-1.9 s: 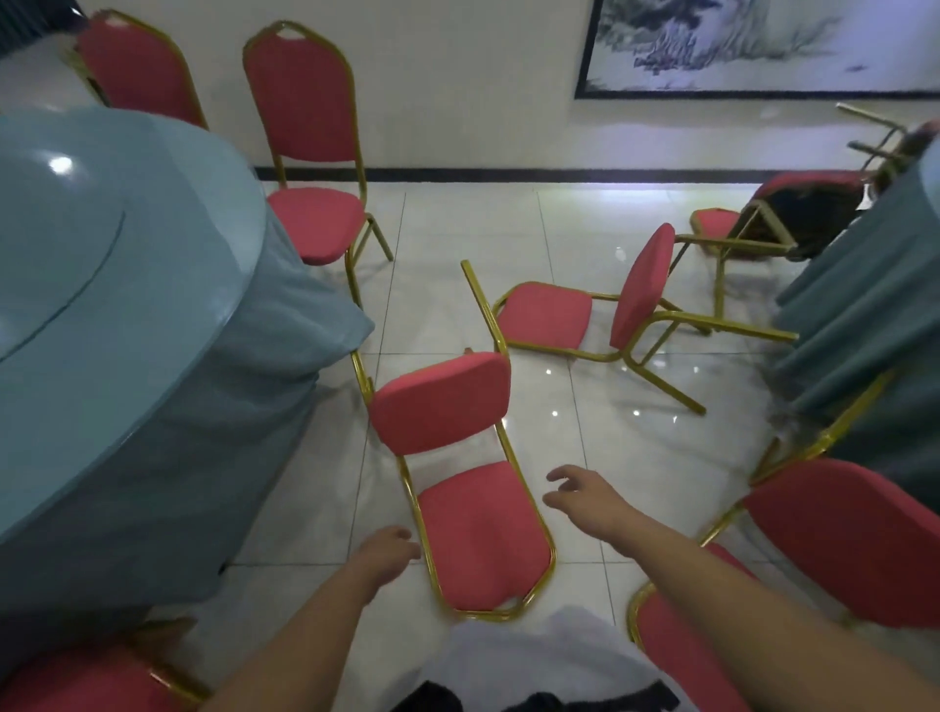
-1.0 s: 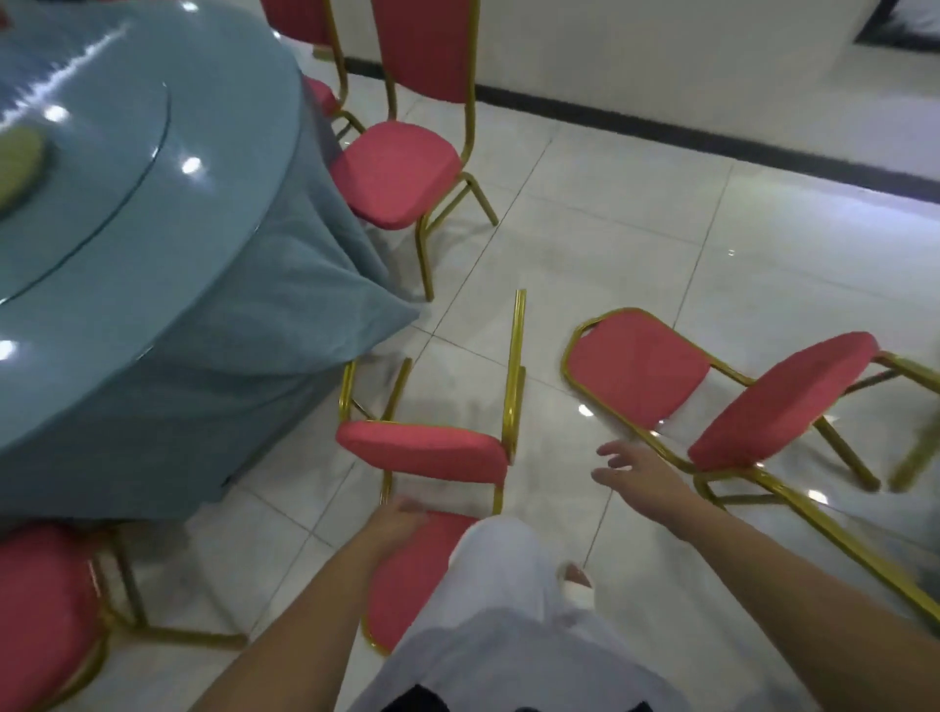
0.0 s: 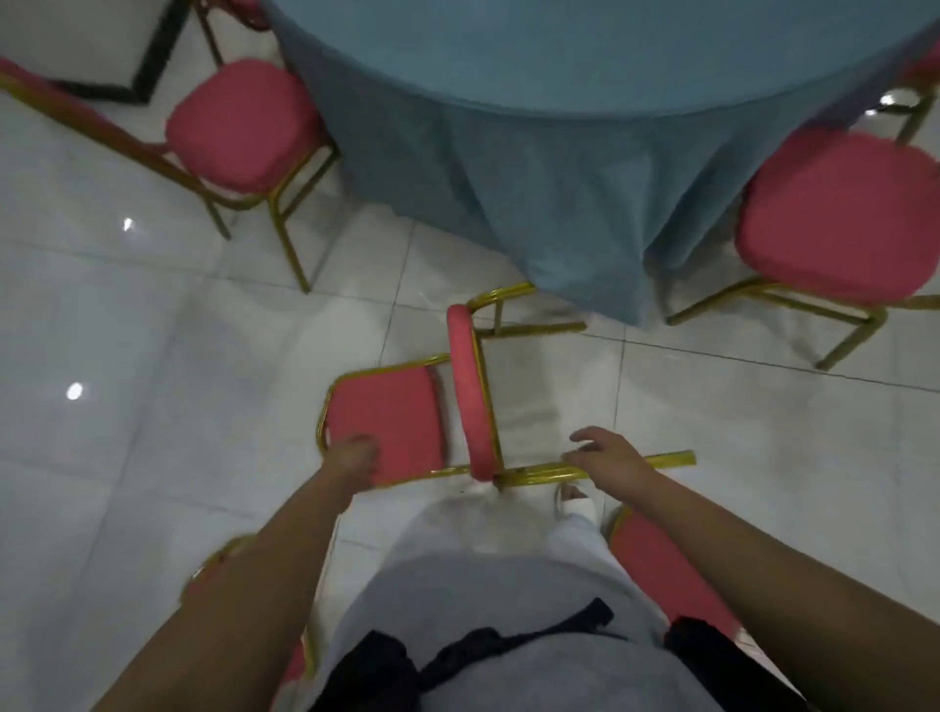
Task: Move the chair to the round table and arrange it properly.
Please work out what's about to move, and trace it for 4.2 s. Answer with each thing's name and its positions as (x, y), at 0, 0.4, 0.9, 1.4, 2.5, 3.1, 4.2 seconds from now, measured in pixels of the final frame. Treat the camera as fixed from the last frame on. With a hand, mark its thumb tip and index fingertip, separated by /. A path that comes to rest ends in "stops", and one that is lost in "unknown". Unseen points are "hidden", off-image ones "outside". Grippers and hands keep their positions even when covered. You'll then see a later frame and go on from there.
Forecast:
red banquet chair with gold frame: (455, 408) (455, 408) (464, 399) (424, 395) (386, 338) (402, 278) (402, 278)
left hand: (376, 450)/(381, 446) (448, 516)/(450, 518) (469, 453)/(493, 465) (431, 448)/(458, 458) (485, 375)/(482, 382) (481, 291)/(473, 266) outside
right hand: (562, 454)/(568, 439) (529, 444)/(551, 416) (448, 384)/(471, 362) (404, 385)/(415, 356) (484, 328)/(476, 305) (555, 270)/(547, 264) outside

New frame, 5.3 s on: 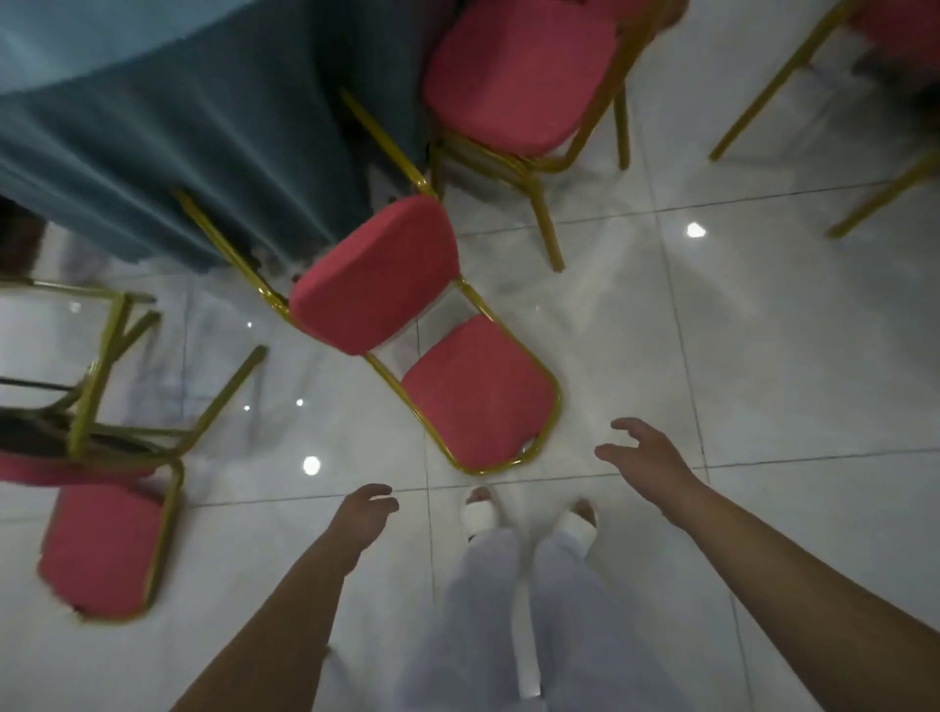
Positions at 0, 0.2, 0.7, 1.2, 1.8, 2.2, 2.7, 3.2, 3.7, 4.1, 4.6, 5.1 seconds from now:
red banquet chair with gold frame: (414, 323) (414, 323) (459, 375) (451, 398) (362, 382) (294, 316) (407, 188) stops
left hand: (393, 516)/(394, 503) (422, 514)/(425, 504) (445, 439)/(448, 451) (429, 483)/(436, 491) (296, 587)/(309, 592) (189, 496)/(187, 505) (143, 516)/(155, 500) outside outside outside outside outside
right hand: (596, 447)/(607, 422) (570, 450)/(588, 429) (528, 392)/(563, 377) (522, 408)/(530, 407) (533, 449)/(546, 445) (480, 333)/(490, 327) (255, 415)/(283, 370) (98, 434)/(118, 413) outside outside outside outside

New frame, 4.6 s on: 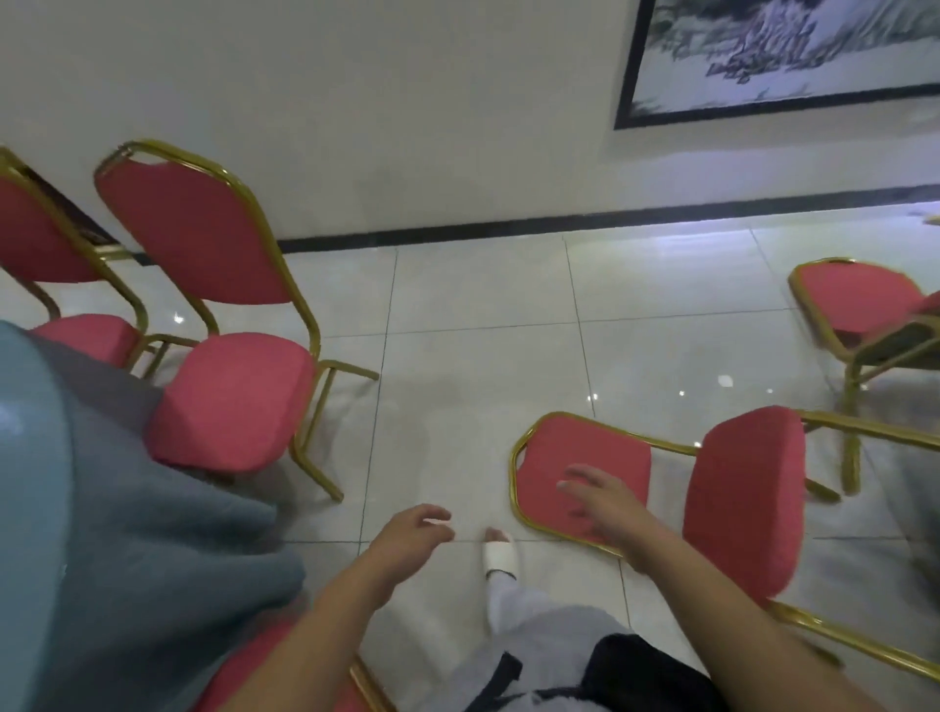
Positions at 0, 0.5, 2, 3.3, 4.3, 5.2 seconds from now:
red banquet chair with gold frame: (698, 492) (698, 492) (698, 492) (588, 436) (764, 435) (911, 626)
left hand: (452, 530)/(454, 517) (442, 365)/(447, 364) (512, 350)/(514, 355) (559, 371)/(549, 367) (693, 312)/(709, 316) (860, 227)/(867, 236)
right hand: (558, 480)/(560, 468) (545, 379)/(551, 377) (507, 452)/(501, 469) (531, 471)/(516, 489) (665, 446)/(687, 486) (934, 229)/outside

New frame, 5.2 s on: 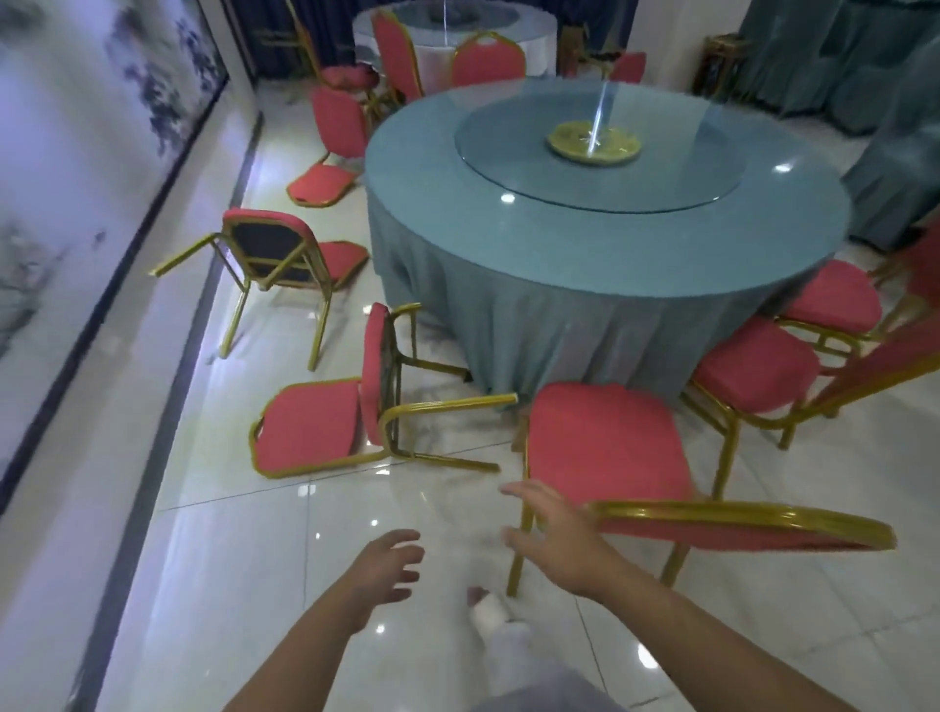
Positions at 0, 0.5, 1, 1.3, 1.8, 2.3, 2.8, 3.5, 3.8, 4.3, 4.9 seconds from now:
red banquet chair with gold frame: (364, 404) (364, 404) (364, 404) (364, 404) (364, 404) (364, 404) (342, 422) (286, 335) (294, 328) (325, 311) (438, 370)
left hand: (424, 558)/(426, 543) (226, 449)/(235, 443) (173, 363)/(183, 362) (141, 339)/(153, 339) (117, 399)/(124, 404) (220, 425)/(222, 427) (258, 425)/(259, 434) (136, 346)/(133, 349) (152, 293)/(155, 314) (173, 283)/(180, 290) (144, 219)/(153, 221)
right hand: (503, 532)/(500, 489) (368, 394)/(384, 388) (282, 334)/(305, 332) (225, 352)/(248, 358) (218, 404)/(236, 419) (276, 437)/(279, 455) (299, 449)/(290, 463) (195, 383)/(224, 414) (240, 371)/(250, 383) (245, 286)/(259, 279) (183, 202)/(186, 198)

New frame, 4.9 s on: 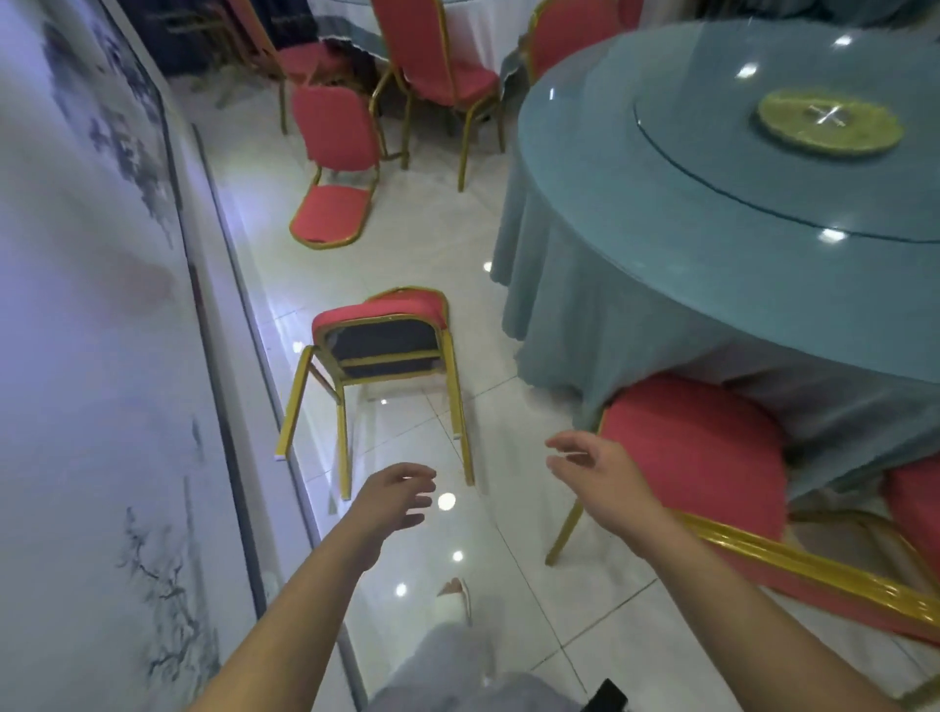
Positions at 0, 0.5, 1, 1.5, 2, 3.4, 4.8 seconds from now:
red banquet chair with gold frame: (382, 345) (382, 345) (382, 345) (390, 333) (398, 364) (413, 267) (371, 211)
left hand: (428, 481)/(438, 477) (327, 369)/(333, 374) (322, 299)/(325, 303) (334, 288)/(328, 295) (345, 332)/(336, 347) (358, 268)/(351, 278) (328, 119)/(327, 118)
right hand: (547, 456)/(542, 443) (464, 328)/(466, 325) (443, 282)/(449, 287) (422, 276)/(431, 291) (422, 310)/(428, 327) (441, 265)/(463, 273) (357, 107)/(392, 130)

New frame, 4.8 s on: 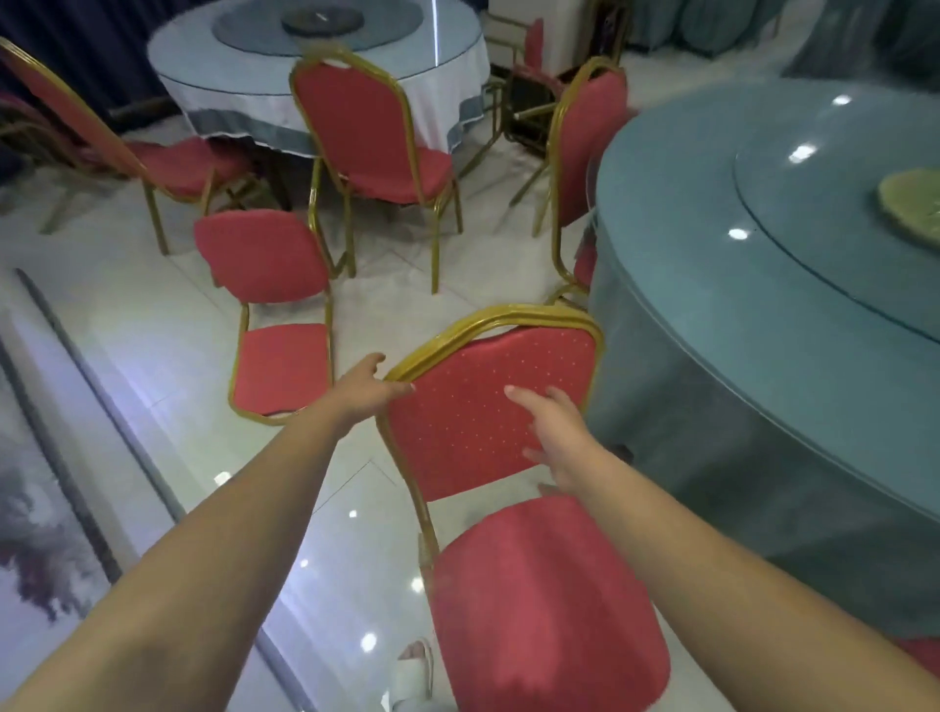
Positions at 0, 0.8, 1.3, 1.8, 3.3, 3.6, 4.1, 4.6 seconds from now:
red banquet chair with gold frame: (521, 514) (544, 502) (778, 602) outside (514, 416) (514, 416) hidden hidden
left hand: (417, 388)/(390, 366) (452, 609)/(505, 592) (553, 481)/(569, 421) (581, 674)/(657, 707) (292, 374)/(298, 354) (222, 350)/(223, 342) (142, 304)/(141, 307) (138, 334)/(142, 339)
right hand: (506, 387)/(540, 385) (489, 449)/(523, 422) (621, 598)/(626, 522) outside (371, 359)/(392, 342) (315, 304)/(326, 295) (256, 258)/(265, 259) (254, 302)/(272, 305)

